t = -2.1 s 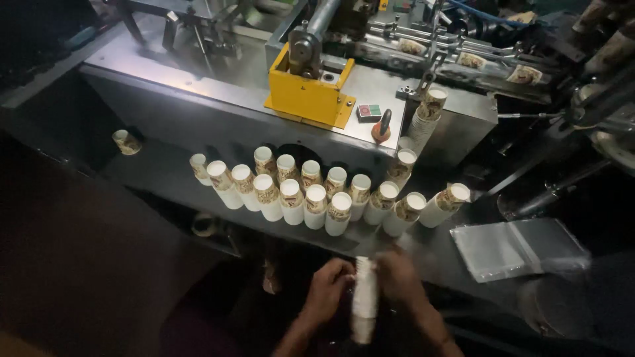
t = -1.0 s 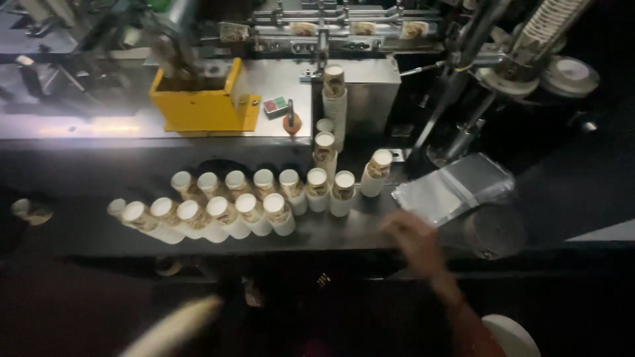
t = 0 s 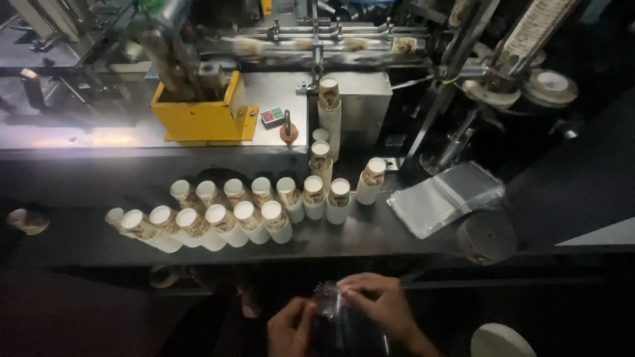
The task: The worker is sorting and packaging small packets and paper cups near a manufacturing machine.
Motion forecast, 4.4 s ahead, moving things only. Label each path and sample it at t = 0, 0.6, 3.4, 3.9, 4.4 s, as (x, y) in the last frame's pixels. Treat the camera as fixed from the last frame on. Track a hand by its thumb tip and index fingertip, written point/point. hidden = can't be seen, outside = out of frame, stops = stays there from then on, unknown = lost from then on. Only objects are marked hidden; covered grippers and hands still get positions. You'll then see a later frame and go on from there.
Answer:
clear plastic bag: hidden hidden (443, 201) (336, 293) (336, 311)
right hand: (346, 295)/(342, 287) (333, 307)/(333, 297) (427, 207)/(433, 205) (349, 290)/(349, 286) (346, 300)/(331, 274)

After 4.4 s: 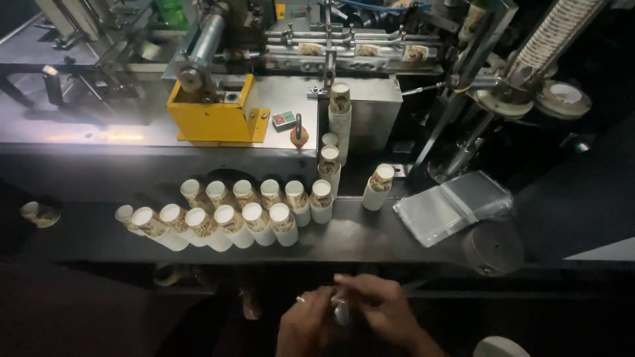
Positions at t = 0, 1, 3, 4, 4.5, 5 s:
stack of paper cups: (378, 186) (373, 202) hidden hidden hidden hidden
stack of paper cups: (320, 200) (320, 200) (320, 200) (320, 200) (320, 200) (327, 238)
clear plastic bag: (341, 313) (381, 206) hidden hidden hidden hidden
clear plastic bag: hidden hidden (468, 194) (318, 323) (326, 296) (327, 243)
left hand: (336, 302)/(336, 289) (359, 194)/(358, 194) unknown
right hand: (353, 302)/(338, 275) (375, 175)/(371, 175) (453, 200)/(455, 199) (326, 313)/(319, 295) (332, 273)/(333, 272) (329, 233)/(324, 221)

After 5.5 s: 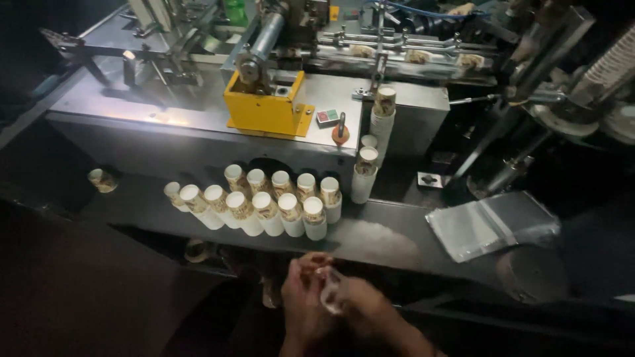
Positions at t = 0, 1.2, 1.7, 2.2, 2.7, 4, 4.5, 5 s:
stack of paper cups: (315, 218) (315, 218) (315, 218) (315, 218) (315, 218) (344, 304) hidden hidden
clear plastic bag: hidden (525, 220) (360, 306) (349, 325) (335, 288) (344, 302) hidden hidden
left hand: (339, 278)/(336, 274) (233, 292)/(225, 285) (337, 300)/(334, 303) (332, 316)/(332, 303) (309, 279)/(313, 278) (348, 305)/(344, 295) unknown
right hand: (341, 309)/(340, 300) (508, 223)/(510, 217) (378, 294)/(372, 281) (350, 315)/(345, 299) (333, 258)/(332, 256) (340, 316)/(339, 276) (428, 238)/(430, 236) (504, 220)/(505, 220)

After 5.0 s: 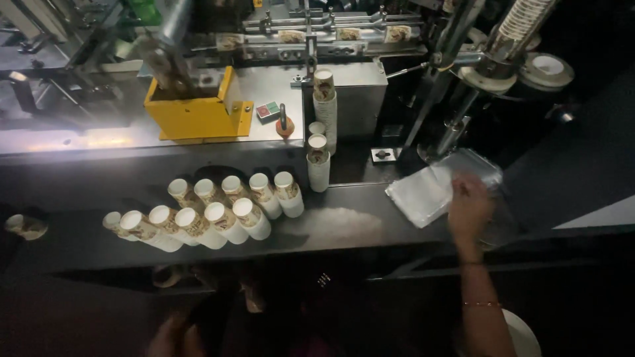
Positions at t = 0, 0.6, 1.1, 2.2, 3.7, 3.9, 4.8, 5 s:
stack of paper cups: (251, 218) (251, 218) (251, 218) (288, 297) hidden hidden hidden hidden
clear plastic bag: (464, 174) (314, 312) (306, 320) (285, 294) hidden hidden hidden hidden
clear plastic bag: hidden hidden hidden hidden (438, 192) (455, 180) (302, 287) (292, 298)
left hand: (206, 344)/(196, 330) (295, 308)/(279, 292) (299, 309)/(298, 302) (264, 278)/(266, 277) outside (212, 317)/(195, 304) (256, 324)/(261, 326) (266, 313)/(269, 323)
right hand: (450, 182)/(451, 181) (330, 290)/(327, 268) (313, 302)/(309, 291) (275, 267)/(281, 260) (412, 209)/(421, 208) (454, 186)/(455, 187) (351, 257)/(348, 245) (332, 275)/(330, 256)

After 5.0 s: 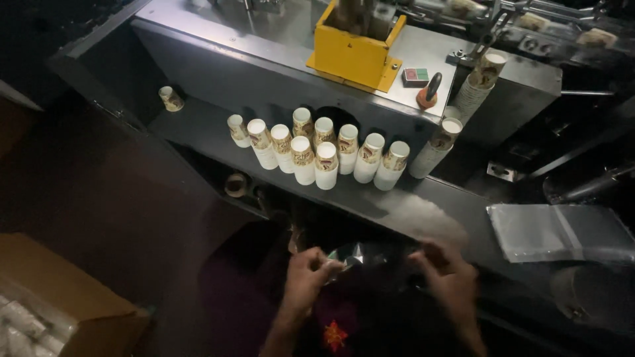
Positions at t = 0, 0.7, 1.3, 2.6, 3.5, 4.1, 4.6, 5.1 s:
stack of paper cups: (392, 166) (392, 166) (392, 166) (392, 192) (366, 283) hidden hidden hidden
clear plastic bag: (365, 258) (348, 276) (371, 280) (393, 211) (363, 280) hidden hidden hidden
clear plastic bag: hidden hidden hidden hidden hidden (557, 235) (597, 230) (387, 276)
left hand: (337, 258)/(334, 268) (348, 260)/(345, 278) (357, 281)/(363, 273) (371, 196)/(366, 190) (360, 263)/(364, 253) unknown
right hand: (414, 258)/(419, 241) (365, 282)/(367, 250) (384, 280)/(375, 256) (402, 185)/(403, 175) (362, 289)/(367, 246) (502, 237)/(516, 238) (548, 235)/(549, 230) (398, 264)/(398, 243)

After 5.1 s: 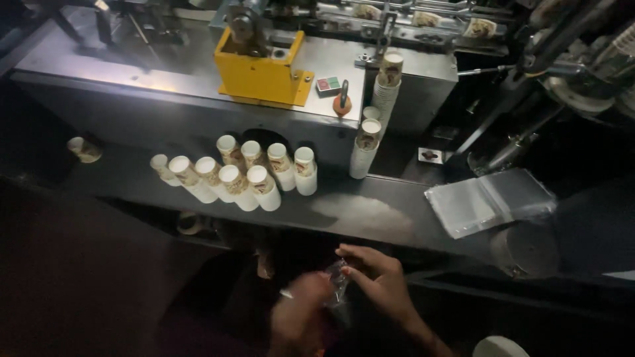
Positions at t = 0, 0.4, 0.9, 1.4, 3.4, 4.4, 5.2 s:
stack of paper cups: (264, 187) (264, 187) (264, 187) (261, 209) hidden hidden hidden
clear plastic bag: (338, 284) (332, 299) (287, 311) (263, 208) hidden hidden hidden
clear plastic bag: hidden hidden hidden hidden (503, 186) (320, 298) (298, 176)
left hand: (328, 283)/(319, 263) (312, 281)/(312, 273) (271, 292)/(271, 291) (237, 202)/(237, 203) (194, 307)/(184, 295) (309, 283)/(310, 275) (281, 171)/(282, 171)
right hand: (347, 268)/(343, 248) (327, 279)/(325, 269) (289, 277)/(295, 284) (259, 183)/(258, 171) (481, 197)/(482, 193) (327, 282)/(322, 267) (294, 153)/(300, 147)

